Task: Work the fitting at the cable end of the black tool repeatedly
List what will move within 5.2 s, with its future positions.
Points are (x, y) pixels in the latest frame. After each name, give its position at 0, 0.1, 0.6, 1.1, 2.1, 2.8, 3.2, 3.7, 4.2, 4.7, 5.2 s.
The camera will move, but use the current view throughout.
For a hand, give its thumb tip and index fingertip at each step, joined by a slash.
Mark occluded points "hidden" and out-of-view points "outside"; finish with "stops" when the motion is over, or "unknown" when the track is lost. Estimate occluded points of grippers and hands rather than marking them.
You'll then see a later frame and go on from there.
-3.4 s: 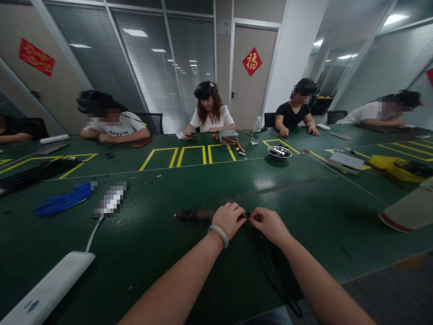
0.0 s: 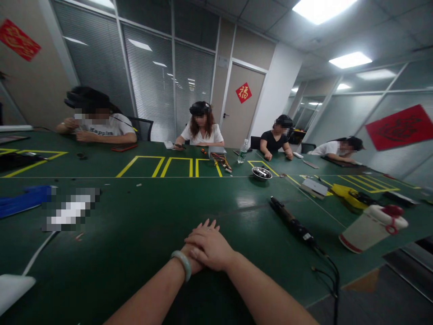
black electric screwdriver with cable: (292, 221) (292, 221) (290, 218) (272, 208) (192, 230) (195, 230) (197, 228) (185, 233) stops
left hand: (217, 244)/(222, 227) (219, 243)/(223, 228) (220, 244)/(222, 228) (219, 232)/(224, 219) (214, 229)/(221, 217) (223, 239)/(228, 227) (229, 230)/(230, 224) (220, 239)/(220, 236) stops
right hand: (193, 250)/(187, 238) (217, 223)/(215, 212) (288, 219)/(297, 223) (275, 214)/(282, 212) (226, 232)/(223, 217) (237, 247)/(238, 247) (236, 235)/(236, 231) (231, 237)/(230, 236) (229, 238)/(228, 237) stops

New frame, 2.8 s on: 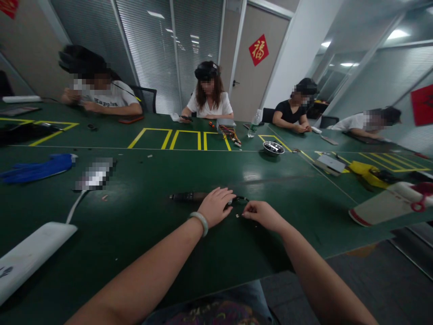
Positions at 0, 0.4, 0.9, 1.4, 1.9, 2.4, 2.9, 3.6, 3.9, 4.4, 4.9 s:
black electric screwdriver with cable: (204, 197) (206, 196) (195, 199) (195, 200) (195, 199) (195, 200) (195, 200) (200, 197) (262, 195) (285, 198) (286, 201)
left hand: (232, 207)/(237, 196) (238, 200)/(238, 195) (228, 206)/(229, 204) (229, 207)/(229, 205) (228, 206)/(228, 206) (227, 206)/(228, 205) (227, 205)/(228, 205) (227, 204)/(231, 196) (226, 205)/(227, 189) (228, 212)/(229, 197) (218, 214)/(231, 201)
right hand: (245, 214)/(246, 214) (244, 204)/(243, 201) (239, 205)/(238, 205) (237, 206)/(236, 205) (235, 207)/(233, 207) (235, 206)/(233, 207) (234, 205)/(232, 205) (242, 200)/(243, 201) (295, 217)/(297, 220) (273, 210)/(284, 198) (205, 211)/(198, 204)

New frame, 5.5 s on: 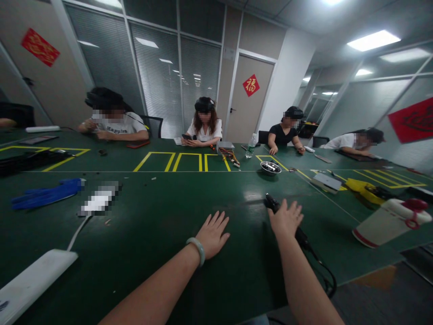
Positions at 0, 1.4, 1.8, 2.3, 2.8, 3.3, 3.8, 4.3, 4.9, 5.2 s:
black electric screwdriver with cable: (287, 220) hidden (197, 224) (199, 223) (202, 220) stops
left hand: (229, 234)/(231, 219) (232, 228)/(237, 212) (225, 219)/(229, 205) (229, 230)/(235, 221) (232, 224)/(232, 219) stops

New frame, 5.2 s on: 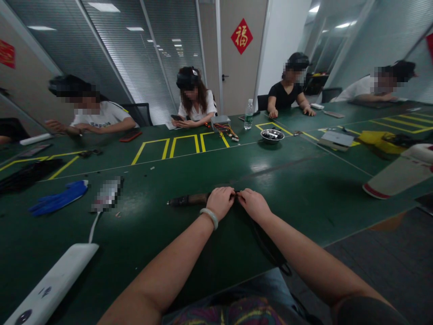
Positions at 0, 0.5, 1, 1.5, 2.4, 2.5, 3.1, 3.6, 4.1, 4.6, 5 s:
black electric screwdriver with cable: (204, 199) (203, 198) (202, 198) (198, 197) (279, 187) (288, 186) (283, 183) (283, 183) (290, 180) (262, 177) (196, 211)
left hand: (233, 197)/(234, 195) (233, 197)/(234, 194) (233, 198)/(234, 191) (223, 200)/(224, 186) (221, 201)/(218, 189) (221, 201)/(218, 189) (219, 207)/(222, 191) (219, 205)/(219, 189) unknown

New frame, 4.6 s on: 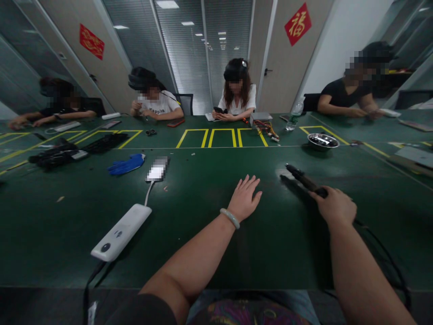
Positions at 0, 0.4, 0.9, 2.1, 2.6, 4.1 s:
black electric screwdriver with cable: (311, 185) (238, 203) (238, 202) (227, 201) (227, 200) (268, 194)
left hand: (261, 193)/(261, 181) (267, 198)/(275, 187) (269, 201)/(276, 192) (262, 205)/(263, 202) (263, 204)/(262, 201) (266, 204)/(271, 189)
right hand: (312, 192)/(321, 190) (255, 206)/(250, 202) (302, 219)/(298, 210) (271, 208)/(271, 207) (272, 206)/(271, 206) (308, 199)/(310, 200)

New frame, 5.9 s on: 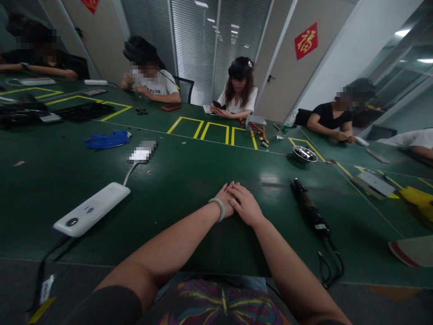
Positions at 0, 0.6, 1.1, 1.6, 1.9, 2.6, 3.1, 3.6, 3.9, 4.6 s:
black electric screwdriver with cable: (309, 207) (307, 205) (251, 195) (225, 194) (226, 193) (221, 193) (223, 194) stops
right hand: (234, 197)/(231, 186) (303, 206)/(316, 211) (255, 201)/(259, 194) (248, 208)/(251, 189) (271, 223)/(273, 218) (270, 235)/(267, 232) (265, 233)/(268, 235) (260, 208)/(258, 206) (258, 212)/(257, 211) (257, 214)/(256, 214)

